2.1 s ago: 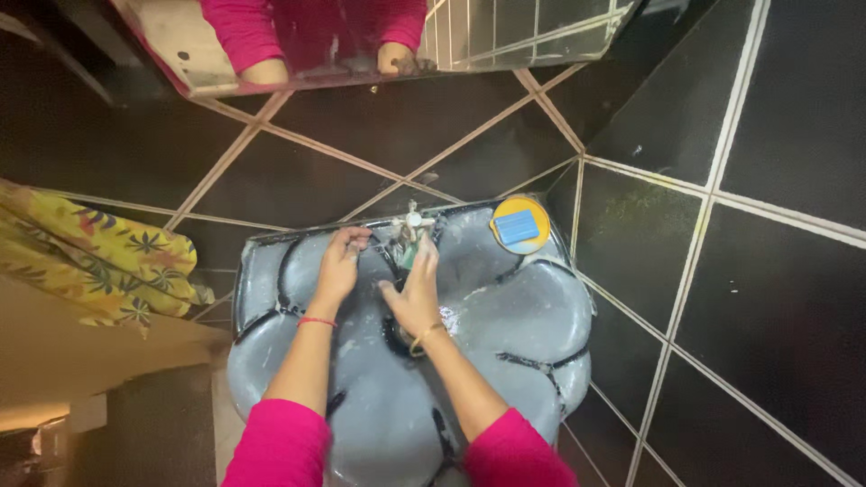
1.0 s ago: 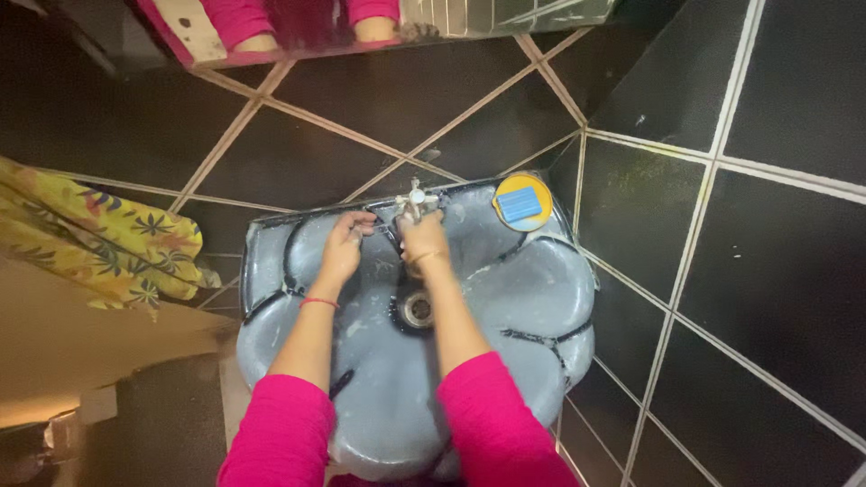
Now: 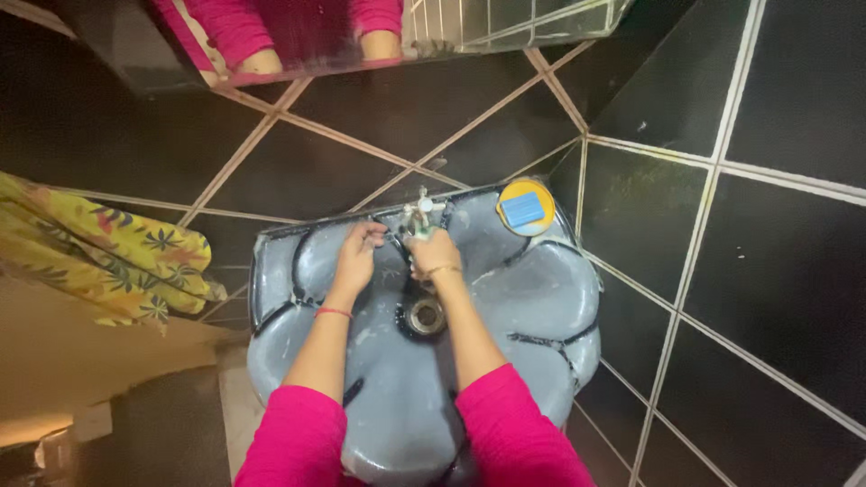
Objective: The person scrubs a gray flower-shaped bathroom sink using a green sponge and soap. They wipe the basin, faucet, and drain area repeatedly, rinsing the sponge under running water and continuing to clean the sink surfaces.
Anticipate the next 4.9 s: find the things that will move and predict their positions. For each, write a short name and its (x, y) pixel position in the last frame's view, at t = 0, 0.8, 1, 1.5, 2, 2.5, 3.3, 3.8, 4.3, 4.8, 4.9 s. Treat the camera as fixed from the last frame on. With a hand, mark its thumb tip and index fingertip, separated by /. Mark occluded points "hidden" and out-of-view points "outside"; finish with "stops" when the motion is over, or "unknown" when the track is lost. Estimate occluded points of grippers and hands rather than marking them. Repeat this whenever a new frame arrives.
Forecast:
green sponge: (424, 233) (448, 284) (383, 293) (345, 280) (351, 267) (337, 317) (401, 312) (378, 318) (347, 309) (374, 289) (372, 285)
left hand: (371, 240)/(382, 231) (358, 270)/(363, 259) (320, 289)/(327, 273) (303, 298)/(308, 278) (292, 288)/(299, 272) (291, 283)/(304, 272) (310, 302)/(317, 270) (318, 307)/(321, 268) (320, 301)/(325, 269) stops
right hand: (411, 244)/(419, 255) (438, 284)/(453, 274) (383, 301)/(396, 296) (329, 311)/(332, 298) (338, 285)/(348, 274) (331, 332)/(339, 319) (389, 321)/(400, 310) (365, 331)/(378, 318) (339, 324)/(347, 309) (377, 291)/(387, 277) (370, 289)/(381, 275)

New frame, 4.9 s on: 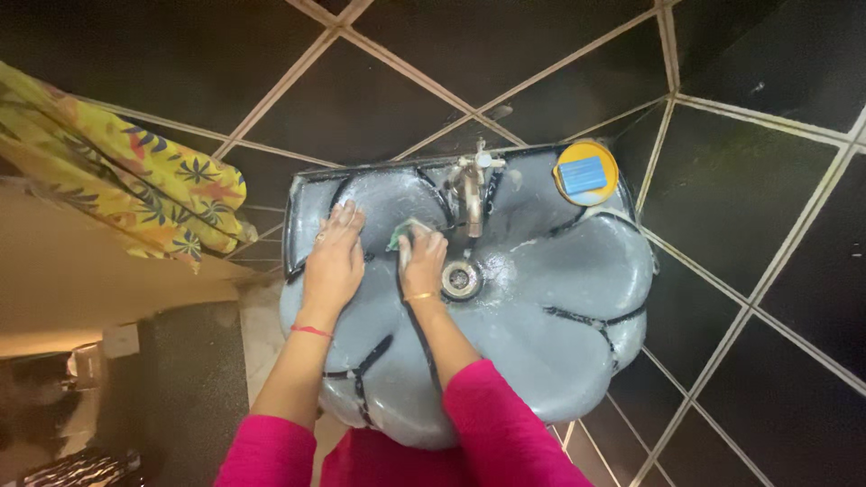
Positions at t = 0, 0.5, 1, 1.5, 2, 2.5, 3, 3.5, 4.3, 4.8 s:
green sponge: (405, 235) (411, 254) (412, 234) (429, 220) (446, 242) (459, 235) (472, 228) (486, 222) (496, 174) (520, 176)
left hand: (354, 242)/(361, 212) (354, 245)/(362, 214) (381, 253)/(395, 209) (392, 248)/(408, 201) (414, 244)/(439, 196) (423, 245)/(454, 195) (433, 248)/(459, 193) (441, 246)/(458, 189) (453, 248)/(463, 194) (457, 252)/(466, 193)
right hand: (402, 240)/(416, 226) (427, 255)/(422, 237) (416, 243)/(421, 228) (433, 250)/(429, 230) (441, 256)/(438, 235) (459, 248)/(465, 227) (464, 247)/(470, 234) (479, 245)/(487, 227) (487, 199)/(494, 185) (505, 199)/(523, 168)

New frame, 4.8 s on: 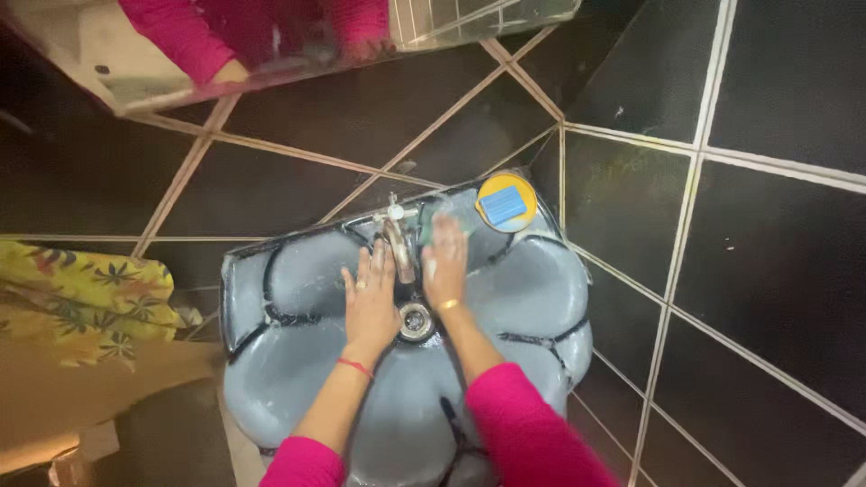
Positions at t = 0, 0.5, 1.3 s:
green sponge: (436, 219) (435, 226) (412, 223)
left hand: (390, 303)/(385, 246) (408, 299)/(401, 260) (473, 203)/(470, 194)
right hand: (426, 244)/(436, 212) (411, 260)/(408, 225) (412, 263)/(421, 236)

